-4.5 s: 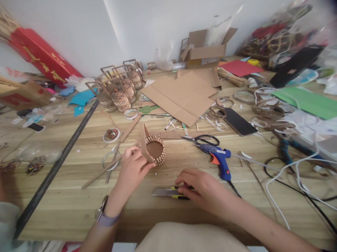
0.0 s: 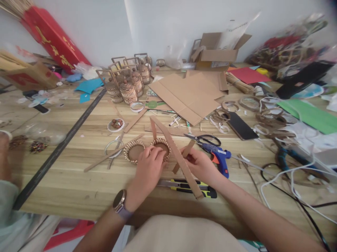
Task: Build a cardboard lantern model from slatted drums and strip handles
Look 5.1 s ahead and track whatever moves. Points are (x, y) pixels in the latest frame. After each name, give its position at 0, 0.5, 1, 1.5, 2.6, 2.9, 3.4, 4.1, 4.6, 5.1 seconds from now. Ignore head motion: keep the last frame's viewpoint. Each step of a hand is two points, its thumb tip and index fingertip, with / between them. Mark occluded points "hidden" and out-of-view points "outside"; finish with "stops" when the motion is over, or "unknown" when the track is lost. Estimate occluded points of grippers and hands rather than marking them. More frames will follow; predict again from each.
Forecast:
short cardboard strip: (184, 156) (169, 155) (167, 154) (169, 153) (168, 150) (169, 150) (169, 150) (170, 150) (170, 153) (170, 159)
left hand: (164, 160)/(167, 156) (166, 155)/(168, 159) (169, 157)/(169, 157) (171, 156)/(169, 160) (170, 156)/(169, 160) (171, 156)/(169, 160) (171, 156)/(169, 160) (171, 157)/(169, 160) (168, 153)/(168, 156) (176, 159)/(171, 157)
right hand: (178, 160)/(176, 159) (170, 156)/(170, 156) (169, 155)/(168, 156) (202, 148)/(198, 157) (170, 150)/(169, 152) (170, 149)/(169, 151) (170, 149)/(170, 152) (176, 149)/(177, 149) (200, 163)/(197, 161) (212, 141)/(212, 143)

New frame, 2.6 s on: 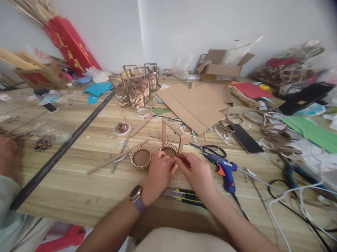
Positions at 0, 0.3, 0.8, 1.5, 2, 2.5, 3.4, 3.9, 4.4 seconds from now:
short cardboard strip: (176, 158) (176, 158) (177, 158) (179, 158) (178, 162) (176, 169) (183, 166) (182, 166) (180, 166)
black-handled scissors: (209, 149) (209, 149) (209, 149) (209, 149) (209, 149) (208, 149) (231, 144) (222, 198) (218, 196)
left hand: (175, 165)/(174, 168) (176, 165)/(173, 168) (176, 164)/(174, 168) (176, 165)/(173, 168) (174, 161)/(174, 164) (184, 168)/(178, 165) (196, 172)/(187, 172) stops
right hand: (177, 158)/(175, 160) (177, 157)/(176, 159) (177, 157)/(176, 160) (184, 158)/(183, 157) (206, 174)/(203, 171) (217, 152)/(218, 154) (233, 151)/(228, 136) (210, 211)/(210, 194) (204, 211)/(210, 203)

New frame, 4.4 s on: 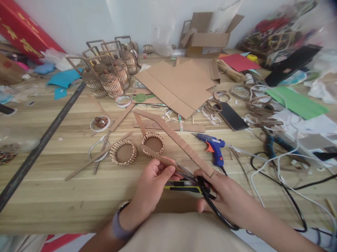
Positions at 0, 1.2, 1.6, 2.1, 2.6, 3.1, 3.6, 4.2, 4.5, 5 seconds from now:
short cardboard strip: (162, 159) (166, 165) (167, 166) (169, 168) (171, 170) (170, 170) (171, 172) (173, 173) (174, 175) (179, 177)
black-handled scissors: (201, 185) (201, 190) (202, 192) (199, 192) stops
left hand: (180, 164)/(173, 163) (181, 170)/(177, 172) (182, 171)/(178, 174) (185, 173)/(181, 176) (178, 168)/(173, 174) (178, 168)/(174, 173) (180, 169)/(175, 175) (180, 169)/(177, 175) (180, 168)/(177, 175) (185, 173)/(181, 179)
right hand: (189, 199)/(196, 188) (186, 208)/(196, 191) (187, 204)/(195, 193) (181, 208)/(194, 194) (183, 207)/(195, 197) (181, 209)/(190, 197) (180, 210)/(187, 195) (178, 202)/(184, 194) (180, 208)/(189, 194) (181, 203)/(186, 191)

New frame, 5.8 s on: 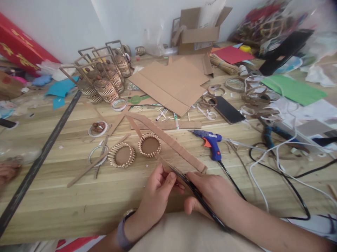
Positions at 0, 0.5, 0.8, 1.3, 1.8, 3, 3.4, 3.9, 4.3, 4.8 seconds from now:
short cardboard strip: (174, 176) (173, 174) (173, 174) (172, 174) (164, 170) (145, 154) (142, 156) (145, 157) (152, 156) hidden
black-handled scissors: (193, 189) (193, 189) (192, 190) (194, 192) (195, 153) (172, 130) stops
blue hot glue gun: (211, 139) (211, 139) (211, 139) (211, 139) (211, 139) (212, 140) (220, 142) (226, 152) (208, 160) (189, 161)
left hand: (179, 171)/(177, 176) (171, 163)/(169, 170) (170, 164)/(169, 171) (171, 164)/(170, 171) (158, 159)/(157, 166) (150, 158)/(154, 159) (147, 156)/(150, 155) (149, 157)/(150, 154) (151, 156)/(158, 153) (148, 153)/(155, 151)
right hand: (175, 200)/(189, 191) (175, 204)/(189, 194) (175, 203)/(187, 194) (178, 195)/(184, 196) (185, 156)/(189, 151) (210, 149)/(215, 149) (221, 152)/(216, 153) (225, 157)/(230, 171) (197, 170)/(197, 170) (181, 168)/(176, 162)

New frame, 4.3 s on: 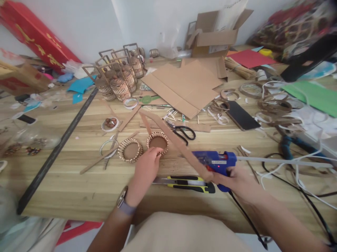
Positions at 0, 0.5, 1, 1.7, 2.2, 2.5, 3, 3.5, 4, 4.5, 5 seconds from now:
blue hot glue gun: (217, 162) (196, 163) (189, 162) (185, 158) stops
right hand: (204, 172)/(204, 173) (187, 169)/(182, 163) (182, 166)/(182, 166) (179, 164)/(180, 163) stops

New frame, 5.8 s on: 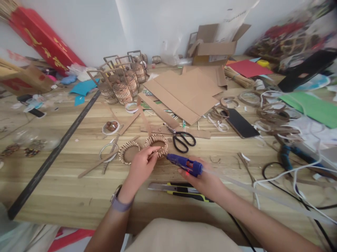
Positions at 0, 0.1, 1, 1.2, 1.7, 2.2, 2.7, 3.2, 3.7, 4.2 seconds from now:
right hand: (180, 167)/(181, 168) (180, 166)/(181, 168) (179, 166)/(179, 164) (179, 166)/(179, 165) (176, 167)/(182, 172) (175, 167)/(180, 171) (176, 167)/(177, 170) (177, 170)/(181, 174) stops

